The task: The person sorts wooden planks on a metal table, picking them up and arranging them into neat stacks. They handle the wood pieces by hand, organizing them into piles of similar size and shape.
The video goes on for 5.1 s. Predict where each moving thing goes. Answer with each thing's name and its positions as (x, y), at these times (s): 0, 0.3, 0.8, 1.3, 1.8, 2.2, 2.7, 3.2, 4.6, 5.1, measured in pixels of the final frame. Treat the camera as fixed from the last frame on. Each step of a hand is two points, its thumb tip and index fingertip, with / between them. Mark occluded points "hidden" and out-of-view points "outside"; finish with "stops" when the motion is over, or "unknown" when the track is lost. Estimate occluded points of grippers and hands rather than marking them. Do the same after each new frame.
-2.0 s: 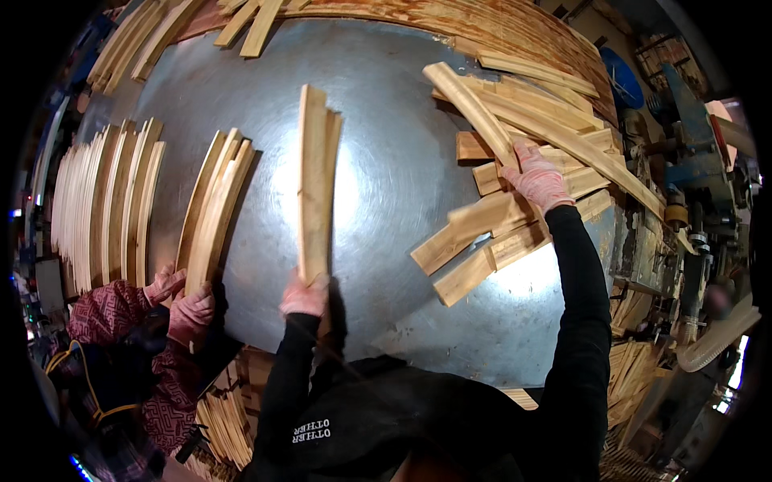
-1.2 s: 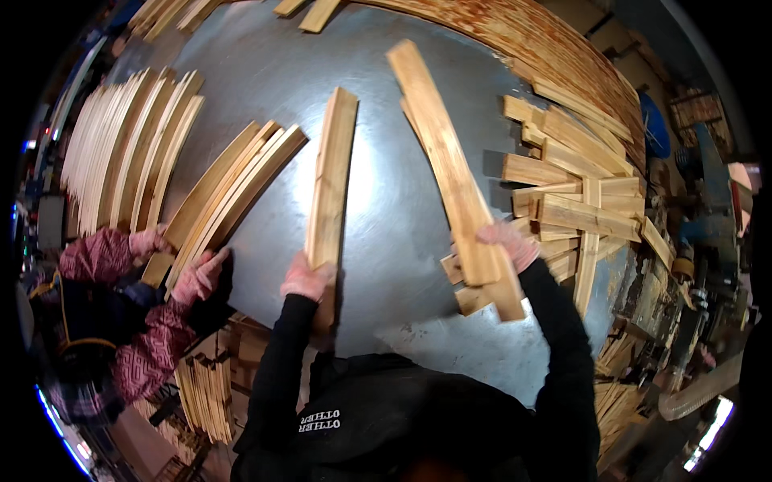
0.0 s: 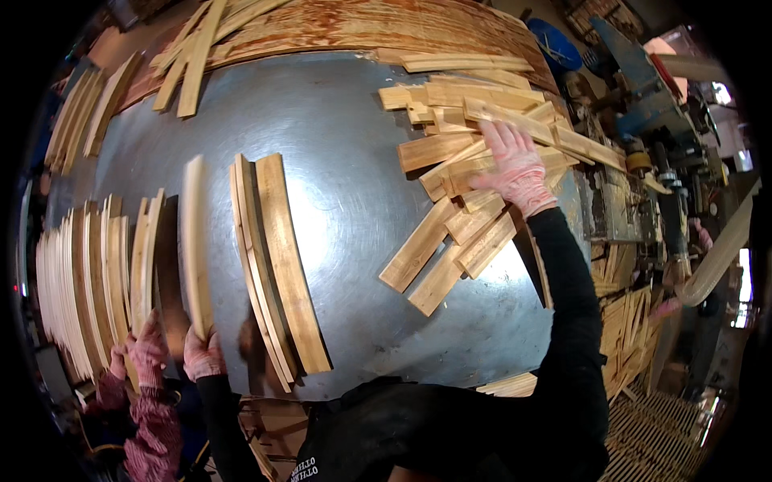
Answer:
bundle of pale wooden planks: (256, 271) (256, 271) (256, 271) (256, 271) (256, 271) (256, 271) (256, 271) (256, 271) (238, 273) (196, 293)
single long wooden plank: (195, 253) (198, 286) (207, 312) (207, 312) (207, 312) (207, 312) hidden hidden hidden hidden
pair of wooden planks: hidden (490, 178) (434, 198) (376, 232) (354, 249) (334, 250) (350, 268) (352, 274) hidden hidden
bunch of yellowish wooden planks: hidden hidden (510, 125) (499, 121) (414, 167) (366, 259) (357, 271) (360, 279) hidden hidden
flat yellowish wooden plank: hidden hidden hidden hidden hidden hidden hidden hidden (301, 271) (305, 220)
left hand: (213, 332)/(202, 319) (220, 320)/(190, 310) (456, 295)/(431, 257) (387, 254)/(392, 246) (359, 268)/(355, 268) (343, 300)/(322, 295) (382, 307)/(339, 289) (327, 321)/(297, 304) (274, 301)/(287, 273) (209, 326)/(204, 298)
right hand: (476, 177)/(485, 121) (511, 194)/(522, 150) (434, 217)/(436, 188) (517, 142)/(506, 104) (426, 141)/(409, 123) (359, 190)/(365, 181) (343, 236)/(378, 204) (338, 261)/(386, 218) (303, 253)/(303, 245) (320, 255)/(326, 206)

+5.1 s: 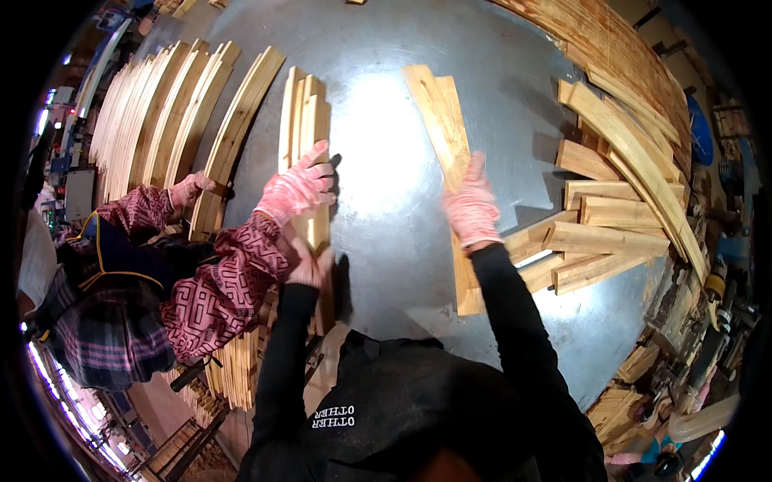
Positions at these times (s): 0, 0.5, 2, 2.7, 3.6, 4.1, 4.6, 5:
flat yellowish wooden plank: (449, 157) (403, 151) (322, 186) hidden hidden hidden hidden hidden
small bunch of knotty planks: hidden (465, 202) (441, 165) (437, 178) (471, 170) (444, 173) (331, 164) (341, 180)
light wooden plank: hidden hidden (528, 135) (520, 132) (531, 114) (445, 179) hidden hidden
bunch of long wooden planks: hidden hidden (630, 121) (630, 121) (630, 121) (630, 121) (596, 92) (592, 136)
left hand: (309, 207)/(310, 178) (363, 227)/(347, 219) (480, 222)/(437, 191) (435, 229)/(392, 178) (467, 250)/(436, 206) (431, 228)/(407, 190) (330, 236)/(302, 202) (428, 219)/(414, 194)
right hand: (445, 195)/(474, 156) (537, 126)/(537, 69) (490, 171)/(503, 175) (490, 147)/(506, 144) (485, 155)/(503, 157) (451, 198)/(458, 189) (616, 156)/(624, 121) (584, 204)/(591, 181)

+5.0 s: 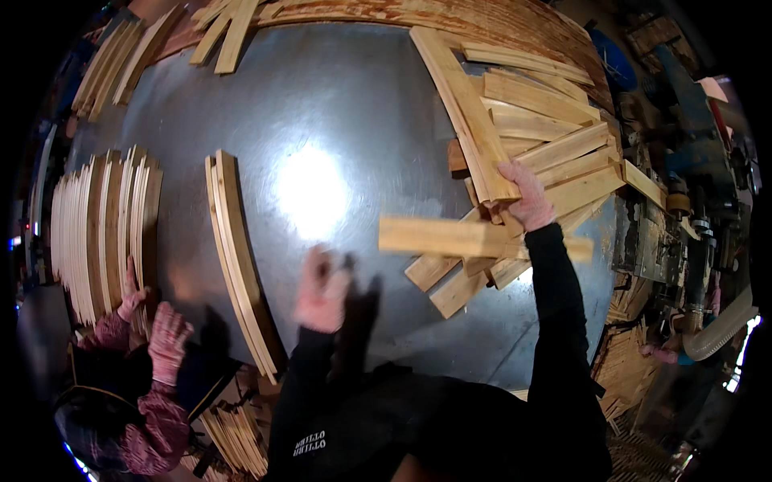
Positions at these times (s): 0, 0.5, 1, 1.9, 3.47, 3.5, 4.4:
bunch of long wooden planks: (466, 120) (383, 236) (317, 266) (325, 232) (233, 268) (233, 268) (221, 272)
thin pale wooden plank: hidden (496, 266) (368, 254) hidden hidden hidden hidden
pair of tan wooden planks: hidden hidden hidden hidden (357, 229) (359, 230) (250, 249)
left hand: (331, 271)/(311, 251) (377, 272)/(411, 254) (349, 313)/(351, 301) (350, 304)/(329, 279) (379, 258)/(372, 256) (375, 261)/(368, 256) (268, 309)/(224, 297)
right hand: (491, 191)/(492, 163) (464, 290)/(456, 258) (361, 252)/(366, 223) (323, 236)/(352, 195) (398, 302)/(402, 256) (421, 276)/(425, 234) (524, 130)/(525, 74)

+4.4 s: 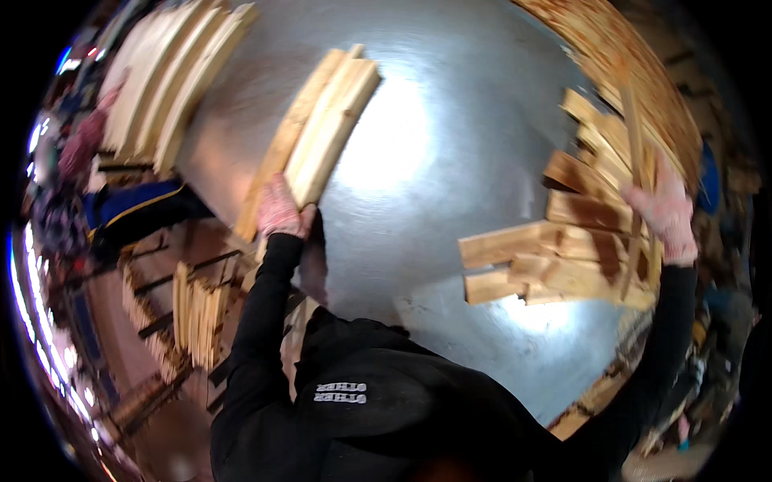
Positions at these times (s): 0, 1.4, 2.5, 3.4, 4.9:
bunch of long wooden planks: (292, 145) (316, 144) hidden hidden hidden
pair of tan wooden planks: (328, 142) (343, 148) hidden hidden hidden
golden wooden plank: (635, 181) (479, 175) outside outside hidden
armful of wooden planks: hidden (597, 267) (597, 267) (592, 265) (508, 216)
left hand: (312, 206)/(277, 172) (341, 185)/(324, 170) (364, 210)/(348, 183) (553, 267)/(559, 207) (439, 114)/(414, 62)
right hand: (632, 184)/(653, 141) (458, 218)/(507, 204) (436, 8)/(435, 11) (596, 265)/(597, 267) (434, 277)/(440, 255)

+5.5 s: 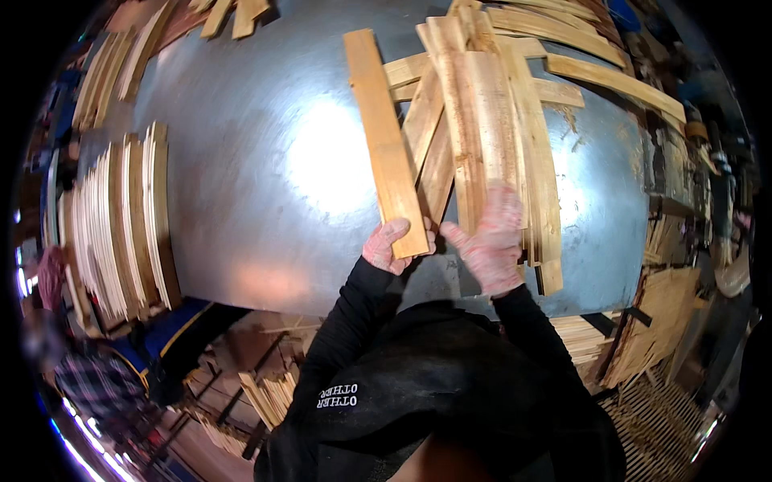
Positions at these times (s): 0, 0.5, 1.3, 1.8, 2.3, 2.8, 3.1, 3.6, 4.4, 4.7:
armful of wooden planks: (497, 145) (489, 167) (487, 150) (487, 150) (487, 150) (487, 150) hidden hidden hidden hidden
smooth orange-tan plank: (385, 145) (385, 156) (317, 145) (241, 182) (241, 182) (241, 182) (241, 182) hidden hidden hidden
stack of pale knotty planks: hidden hidden (351, 159) (354, 136) (339, 188) (334, 194) (318, 175) (318, 179) (314, 182) (320, 187)
pale wooden slat: hidden hidden (449, 71) (481, 47) (512, 25) stops
pinkish wooden plank: hidden hidden hidden hidden (437, 130) (437, 130) (437, 130) (431, 115) (364, 151) hidden
brown wooden plank: (437, 169) (437, 169) (437, 169) (437, 169) (437, 169) (437, 169) (437, 169) (437, 169) (437, 169) (427, 138)
left hand: (402, 221)/(420, 213) (402, 239)/(399, 222) (332, 256)/(326, 241) (376, 242)/(338, 200) (372, 248)/(373, 234) (366, 264)/(355, 240) (343, 268)/(316, 252) (346, 269)/(328, 257) (342, 268)/(298, 253) (348, 263)/(311, 230)
right hand: (449, 229)/(481, 186) (478, 210)/(500, 169) (438, 186)/(471, 145) (460, 209)/(486, 178) (376, 205)/(396, 173) (478, 178)/(501, 151) (476, 177)/(481, 158) (425, 176)/(450, 130) (352, 218)/(369, 174) (405, 180)/(437, 156)

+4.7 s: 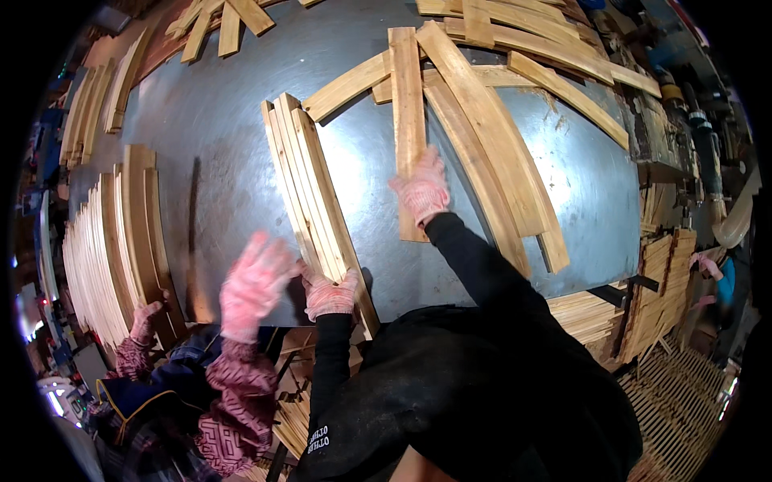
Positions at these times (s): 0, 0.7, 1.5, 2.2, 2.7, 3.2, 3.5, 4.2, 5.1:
brown wooden plank: (409, 133) (343, 202) hidden hidden hidden hidden hidden hidden hidden
bundle of tan wooden planks: hidden (483, 130) (390, 187) (380, 185) (286, 197) (282, 236) (269, 256) stops
pair of wide reddish planks: hidden hidden (467, 171) (467, 171) (526, 173) (500, 177) (443, 164) (363, 170) (165, 148)
left hand: (349, 272)/(308, 245) (371, 289)/(331, 267) (408, 205)/(394, 202) (409, 209)/(356, 206) (321, 236)/(277, 233) (309, 269)/(276, 272) (355, 269)/(322, 247) (404, 247)/(415, 237) (187, 183)/(175, 197)
right hand: (392, 181)/(420, 153) (371, 255)/(376, 237) (427, 233)/(434, 194) (419, 253)/(425, 208) (524, 226)/(546, 191) (536, 218)/(485, 214) (461, 186)/(432, 180) (388, 191)/(382, 178) (433, 145)/(432, 127)

